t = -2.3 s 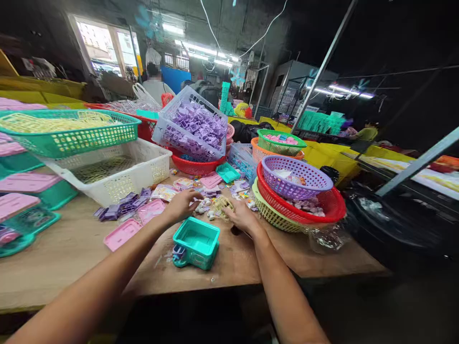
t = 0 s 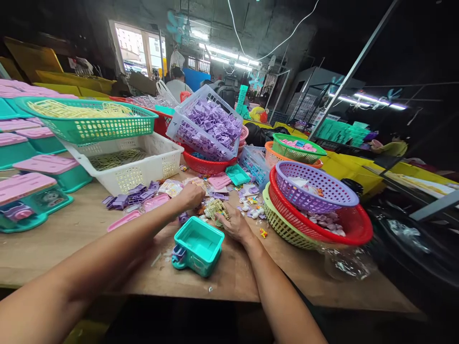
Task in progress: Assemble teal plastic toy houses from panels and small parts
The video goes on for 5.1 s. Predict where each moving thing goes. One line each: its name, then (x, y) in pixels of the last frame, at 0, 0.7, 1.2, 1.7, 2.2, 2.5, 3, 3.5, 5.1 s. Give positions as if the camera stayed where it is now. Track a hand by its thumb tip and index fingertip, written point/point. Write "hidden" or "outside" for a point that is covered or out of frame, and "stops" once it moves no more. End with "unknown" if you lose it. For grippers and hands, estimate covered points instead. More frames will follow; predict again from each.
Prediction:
teal toy house box: (198, 246) (198, 246) (197, 257) (192, 243) (164, 268) (187, 258) (188, 255) (188, 261) outside
pink lid: (123, 221) (123, 221) (123, 221) (124, 229) (173, 235) (201, 235) (198, 233) (197, 239) outside
bunch of yellow fence pieces and small parts: (215, 209) (200, 222) (194, 244) (192, 232) hidden hidden hidden hidden hidden
right hand: (215, 214)/(216, 213) (202, 230)/(204, 204) (197, 246)/(193, 225) (193, 248)/(198, 223) (168, 263)/(182, 213) (197, 255)/(205, 220) (189, 256)/(194, 220) (193, 256)/(194, 221) unknown

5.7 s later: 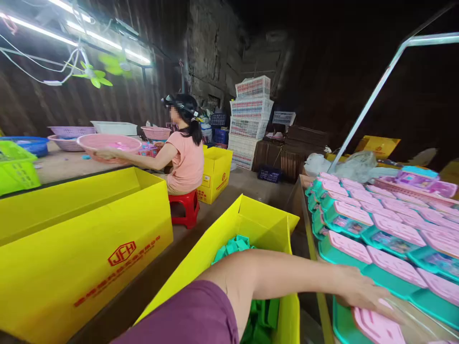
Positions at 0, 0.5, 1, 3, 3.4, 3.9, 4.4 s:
teal toy house box: (367, 317) (372, 319) (360, 235) (367, 236) stops
pink lid: (380, 307) (387, 312) (370, 226) (374, 226) stops
teal toy house with pink lid: hidden outside outside (411, 323) outside (423, 257) (422, 258)

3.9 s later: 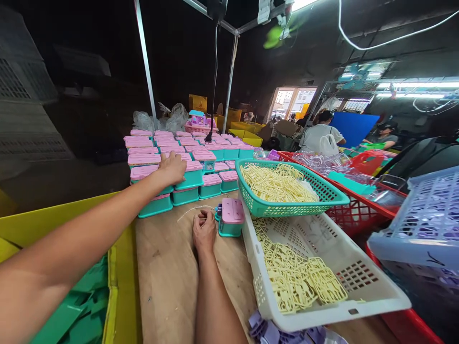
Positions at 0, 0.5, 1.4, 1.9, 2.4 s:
teal toy house with pink lid: (231, 217) (231, 217) (231, 217) (231, 217) (216, 202)
left hand: (184, 179)/(184, 168) (193, 180)/(189, 164) (191, 178)/(193, 165) (206, 187)/(208, 171) (215, 210)/(227, 190)

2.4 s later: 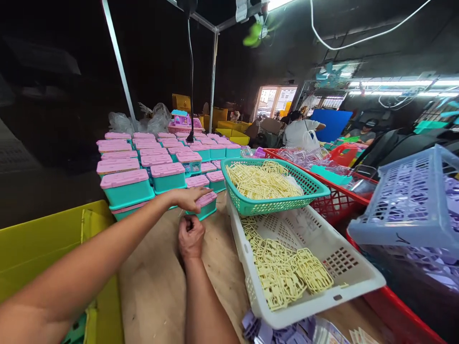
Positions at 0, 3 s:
left hand: (202, 212)/(213, 190) outside

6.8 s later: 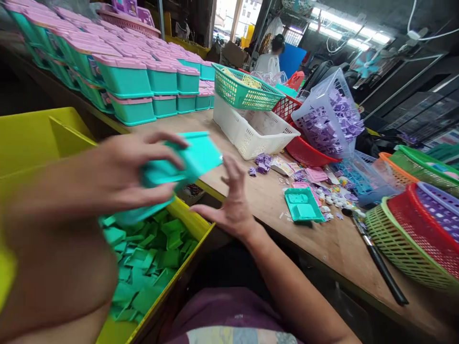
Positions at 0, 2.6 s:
handful of teal panels: (176, 167) (272, 171)
left hand: (168, 191)/(175, 174) (175, 164)/(183, 156)
right hand: (190, 211)/(224, 157) (197, 215)/(214, 184)

